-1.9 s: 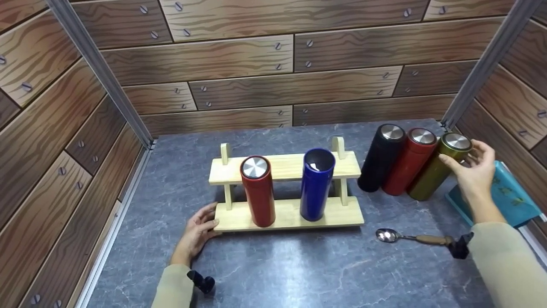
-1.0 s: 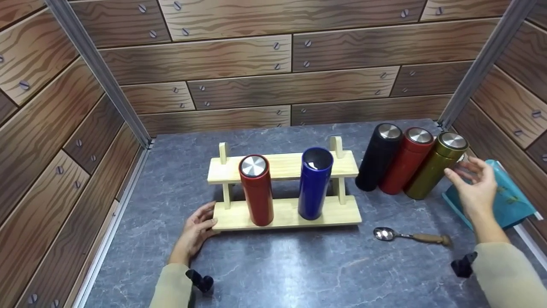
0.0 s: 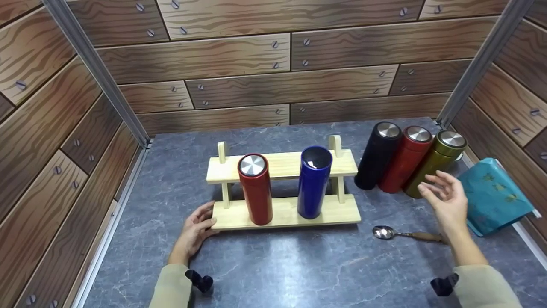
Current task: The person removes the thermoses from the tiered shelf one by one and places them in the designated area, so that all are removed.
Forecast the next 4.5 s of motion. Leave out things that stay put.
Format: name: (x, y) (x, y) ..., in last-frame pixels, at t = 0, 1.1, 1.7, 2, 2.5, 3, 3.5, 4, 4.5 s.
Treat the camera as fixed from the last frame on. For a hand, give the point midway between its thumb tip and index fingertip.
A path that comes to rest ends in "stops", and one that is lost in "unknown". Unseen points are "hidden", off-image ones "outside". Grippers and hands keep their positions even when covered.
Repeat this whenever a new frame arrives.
blue thermos: (313, 184) (313, 184) (313, 184) (313, 184) (313, 184) (313, 183) (314, 185) (329, 186) (348, 188)
right hand: (431, 183) (384, 189) (355, 181) (342, 175) (328, 170) (323, 167) (326, 172) (340, 172) (361, 173)

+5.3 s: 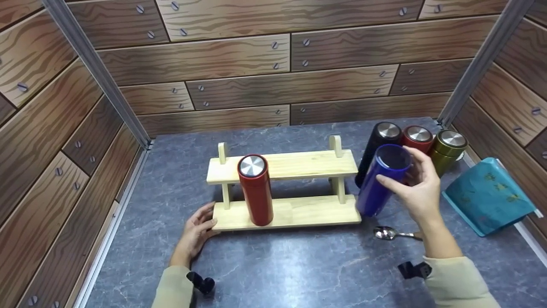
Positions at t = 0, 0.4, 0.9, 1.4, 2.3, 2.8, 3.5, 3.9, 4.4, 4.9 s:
right hand: (396, 168) (400, 165) (397, 163) (395, 164) (400, 168) (405, 176) (404, 189) (396, 193) (373, 198) (342, 199)

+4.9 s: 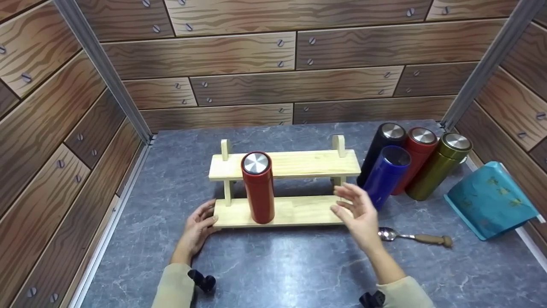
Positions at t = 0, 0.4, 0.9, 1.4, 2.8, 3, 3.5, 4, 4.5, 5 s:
red thermos with silver lid: (260, 189) (260, 189) (260, 189) (260, 189) (259, 189) (262, 191) (277, 191) (296, 191) (329, 193) (352, 193)
right hand: (345, 199) (323, 197) (301, 191) (288, 183) (267, 174) (270, 175) (285, 174) (308, 174) (341, 177) (368, 177)

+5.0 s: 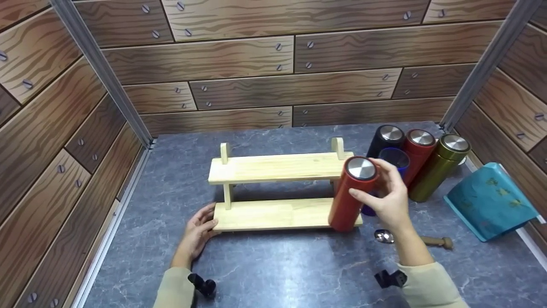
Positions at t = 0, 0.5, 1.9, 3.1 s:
red thermos with silver lid: (351, 195) (380, 197) (419, 190) (412, 186)
right hand: (367, 179) (398, 181) (439, 175) (432, 172)

